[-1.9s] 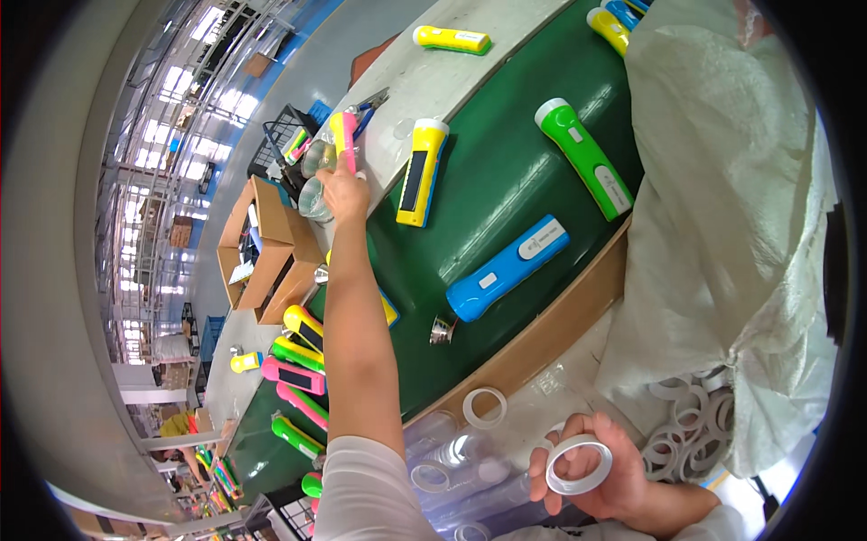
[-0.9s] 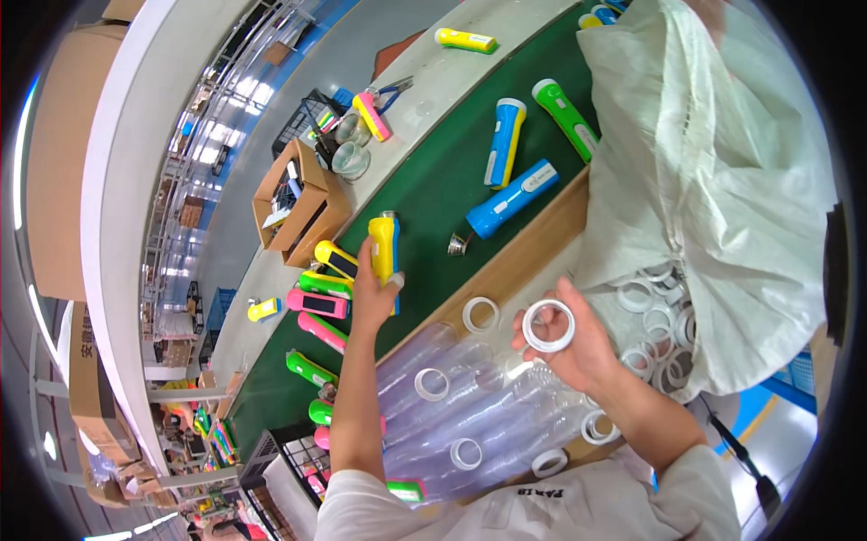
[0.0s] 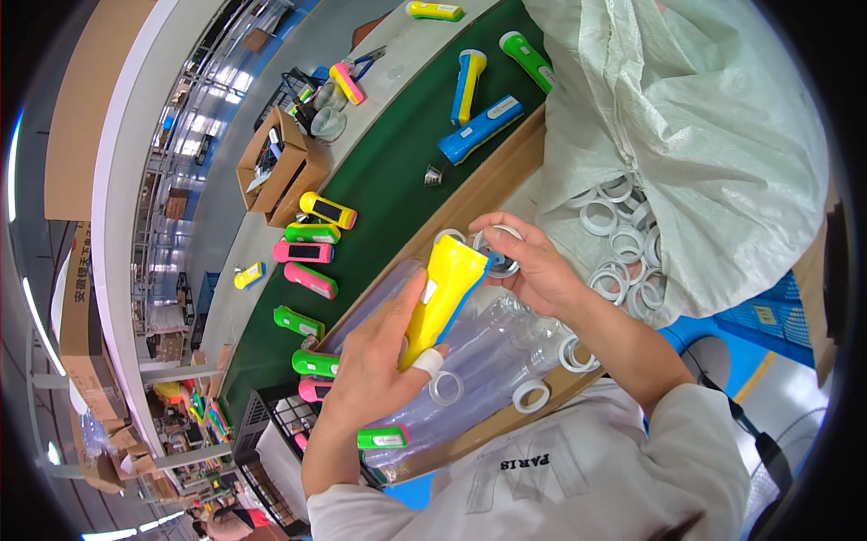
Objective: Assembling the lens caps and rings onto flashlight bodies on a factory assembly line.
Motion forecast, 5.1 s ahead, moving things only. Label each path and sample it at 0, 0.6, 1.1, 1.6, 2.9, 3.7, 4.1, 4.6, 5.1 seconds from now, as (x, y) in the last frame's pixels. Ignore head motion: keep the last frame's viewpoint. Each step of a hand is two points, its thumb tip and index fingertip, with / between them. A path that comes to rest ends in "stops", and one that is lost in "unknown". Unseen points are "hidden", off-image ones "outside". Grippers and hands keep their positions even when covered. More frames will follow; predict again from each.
yellow and blue flashlight: (440, 300) (456, 333) (436, 449) (471, 322) (475, 371) (492, 399) (488, 353) (508, 297) (513, 327)
white plastic ring: (499, 252) hidden hidden hidden (478, 306) (496, 335) (495, 295) (515, 235) (519, 274)
left hand: (435, 352)/(421, 276) (453, 364)/(468, 311) (458, 461)/(481, 418) (464, 357)/(481, 310) (480, 384)/(513, 352) (468, 432)/(531, 401) (503, 381)/(506, 349) (524, 358)/(525, 321) (527, 372)/(522, 341)
right hand: (489, 228)/(475, 228) (494, 264)/(464, 256) (515, 471)/(476, 444) (486, 262)/(474, 285) (512, 274)/(486, 273) (542, 323)/(525, 315) (512, 271)/(505, 278) (516, 235)/(502, 228) (516, 284)/(522, 266)

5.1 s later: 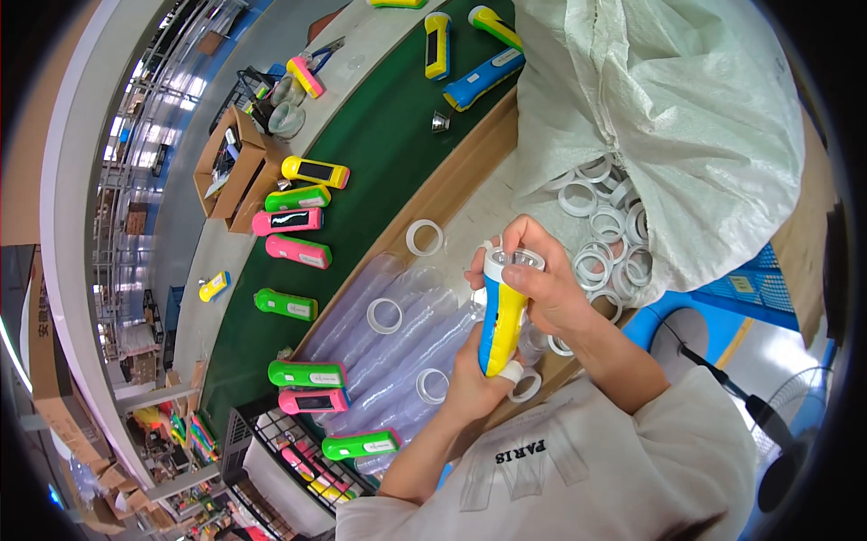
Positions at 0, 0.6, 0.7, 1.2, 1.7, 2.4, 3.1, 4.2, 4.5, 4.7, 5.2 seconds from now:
yellow and blue flashlight: (438, 46) (438, 46) (438, 46) (436, 47) (417, 78) (525, 325) (476, 252) (399, 118) stops
yellow and blue flashlight: (504, 318) (377, 133) (395, 100) (373, 122) stops
yellow and blue flashlight: (482, 80) (482, 80) (482, 80) (482, 80) (482, 80) (482, 80) (482, 80) (273, 374) (323, 430) (338, 440) (345, 428)
white plastic ring: (513, 262) (382, 98) (381, 96) (373, 85) stops
left hand: (518, 361)/(509, 330) (384, 157)/(361, 145) (413, 109)/(389, 90) (430, 87)/(411, 69) (417, 141)/(403, 116) (542, 382)/(534, 325) (504, 298)/(471, 268) (336, 406)/(314, 344) (385, 440)/(339, 396) (397, 440)/(349, 402) (408, 426)/(359, 395)
right hand: (505, 273)/(507, 253) (489, 288)/(496, 253) (493, 295)/(496, 261) (504, 282)/(495, 265) (496, 279)/(491, 253) (567, 256)/(517, 225) (505, 209)/(504, 173) (470, 263)/(463, 241) (472, 247)/(464, 220) (506, 230)/(496, 189) (438, 249)/(420, 210)

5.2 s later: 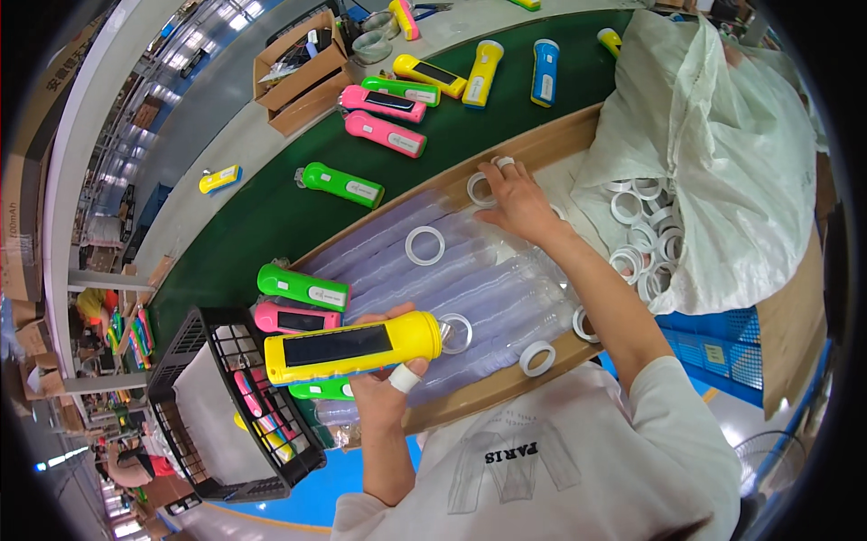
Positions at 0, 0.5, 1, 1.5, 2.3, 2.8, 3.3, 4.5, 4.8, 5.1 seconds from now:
yellow and blue flashlight: (352, 348) (379, 260) (426, 236) (485, 282) (522, 287) (533, 276) (561, 253) (550, 84) (587, 64) (587, 64)
white plastic ring: (484, 188) (487, 252) (505, 276) (566, 285) (578, 257) (584, 242) (598, 202) (570, 55) (582, 36) (582, 36)
yellow and pink flashlight: (429, 73) (429, 73) (429, 73) (429, 73) (429, 73) (429, 73) (429, 73) (429, 73) (470, 54) (454, 84)
green and yellow flashlight: (401, 91) (401, 91) (401, 91) (401, 91) (401, 91) (401, 91) (401, 91) (401, 91) (401, 91) (431, 62)
pink flashlight with solar panel: (383, 103) (383, 103) (383, 103) (383, 103) (383, 103) (383, 103) (383, 103) (383, 103) (383, 103) (436, 84)
pink flashlight with white label: (385, 134) (385, 134) (385, 134) (385, 134) (385, 134) (385, 134) (385, 134) (385, 134) (385, 134) (443, 116)
green flashlight: (343, 185) (343, 185) (343, 185) (343, 185) (343, 185) (343, 185) (343, 185) (343, 185) (343, 185) (415, 136)
left hand: (432, 361)/(380, 314) (440, 270)/(388, 227) (483, 246)/(449, 230) (507, 310)/(469, 261) (446, 329)/(477, 288) (476, 335)/(470, 280) (462, 278)/(504, 288) (529, 131)/(503, 99) (487, 66)/(487, 46) (456, 110)/(468, 94)
right hand: (485, 209)/(485, 166) (488, 286)/(477, 209) (498, 306)/(497, 240) (530, 322)/(512, 243) (529, 220)/(502, 232) (552, 212)/(513, 228) (576, 193)/(535, 196) (603, 197)/(615, 186) (609, 200)/(622, 179) (596, 222)/(611, 208)

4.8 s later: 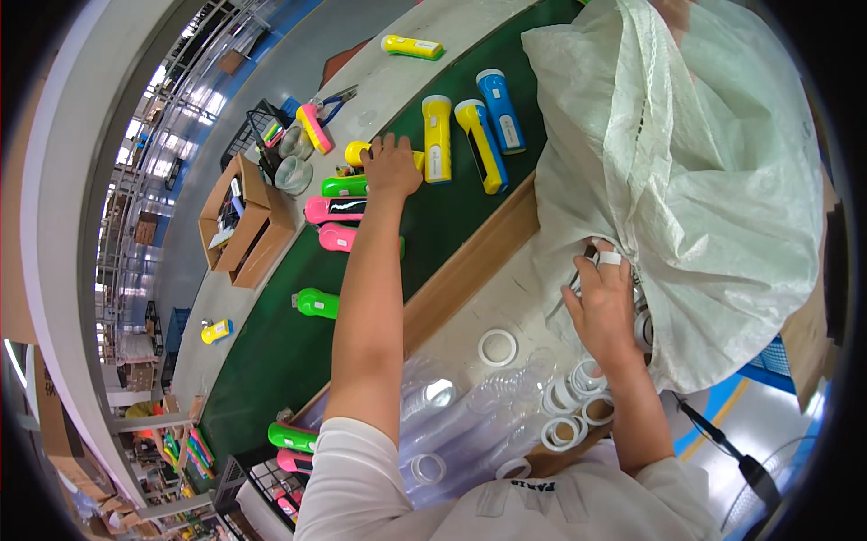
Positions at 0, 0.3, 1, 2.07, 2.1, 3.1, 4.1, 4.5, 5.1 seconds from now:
yellow and pink flashlight: (385, 156) (379, 200) (309, 373) (309, 373) (309, 373) (325, 319) (386, 508) outside (445, 441)
green and yellow flashlight: (345, 185) (334, 212) (300, 372) stops
pink flashlight with solar panel: (339, 208) (346, 238) (270, 414) stops
pink flashlight with white label: (345, 239) (365, 270) (276, 452) stops
green flashlight: (320, 304) (346, 302) (270, 455) stops
white plastic ring: hidden hidden (482, 336) (508, 326) (503, 326) (480, 336) (482, 396) hidden hidden
left hand: (410, 157)/(403, 132) (395, 220)/(403, 194) (423, 373)/(435, 354) (437, 348)/(441, 337) (414, 344)/(417, 333) (341, 326)/(318, 319) (382, 477)/(373, 437) (433, 527)/(434, 486) (430, 445)/(444, 422)
right hand: (572, 292)/(582, 263) (561, 318)/(577, 296) (484, 333)/(488, 347) (504, 351)/(498, 291) (502, 353)/(495, 294) (481, 363)/(469, 313) (472, 420)/(462, 379) outside/(456, 526) (476, 341)/(459, 362)

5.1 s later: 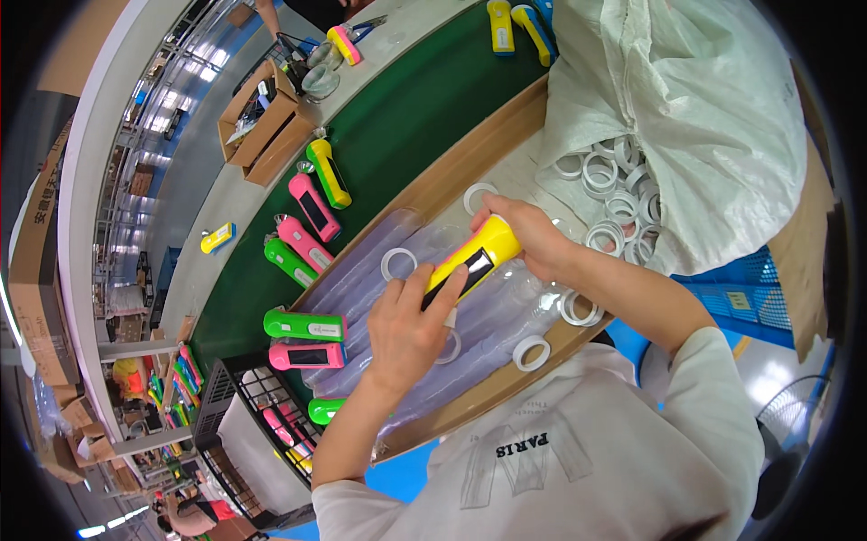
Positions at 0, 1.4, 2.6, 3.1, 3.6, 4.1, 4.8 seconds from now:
yellow and pink flashlight: (469, 265) (521, 54) stops
green and yellow flashlight: (328, 173) (328, 173) (328, 173) (328, 173) (328, 173) (344, 146) (370, 300)
white plastic ring: (481, 199) (475, 202) (455, 233) (452, 240) (459, 228) (461, 222) (454, 239)
clear round lens: hidden hidden (409, 251) (409, 251) (431, 232) (461, 223) (454, 238)
left hand: (441, 312)/(461, 268) (395, 249)/(390, 228) (387, 289)/(378, 287) (405, 268)/(375, 257) (451, 231)/(430, 215) (349, 180)/(346, 161) (298, 362)/(335, 314)
right hand: (489, 196)/(472, 222) (481, 227)/(483, 199) (469, 255)/(446, 213) (467, 262)/(442, 219) (467, 256)/(453, 201) (475, 247)/(456, 198) (471, 265)/(443, 210)

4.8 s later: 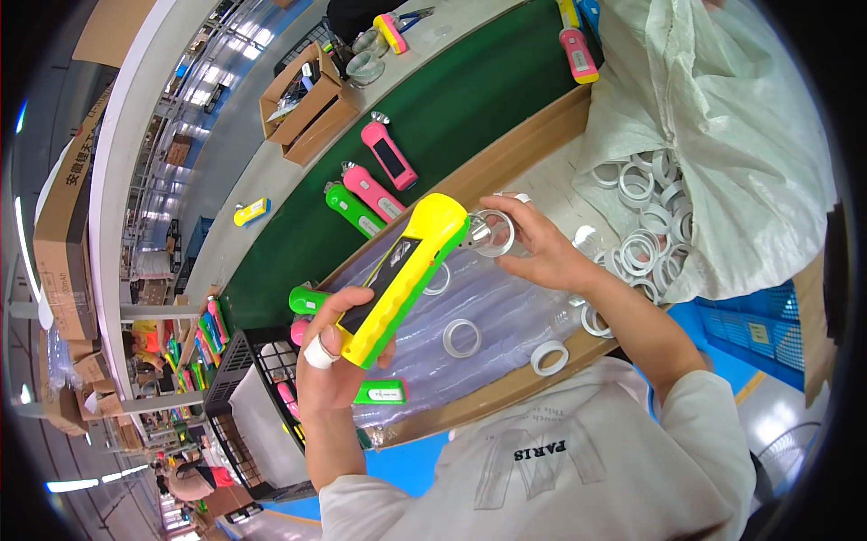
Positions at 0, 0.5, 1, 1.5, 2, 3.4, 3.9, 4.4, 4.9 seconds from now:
green and yellow flashlight: (404, 280) (428, 266) (432, 331) (480, 286) (495, 279) (520, 331) (519, 302) (496, 220) (520, 79)
white plastic ring: (492, 233) (490, 248) (504, 278) (527, 248) (533, 239) (528, 263) (536, 249) (510, 162) (513, 45)
left hand: (324, 332)/(367, 291) (341, 307)/(380, 272) (406, 372)/(415, 316) (468, 320)/(463, 280) (483, 327)/(473, 279) (541, 386)/(538, 334) (529, 340)/(504, 300) (491, 238)/(496, 230) (453, 251)/(466, 235)
right hand: (505, 261)/(485, 203) (497, 270)/(484, 219) (510, 318)/(474, 255) (520, 214)/(494, 227) (522, 218)/(504, 239) (538, 257)/(530, 252) (532, 241)/(525, 235) (566, 202)/(581, 188) (555, 201)/(564, 193)

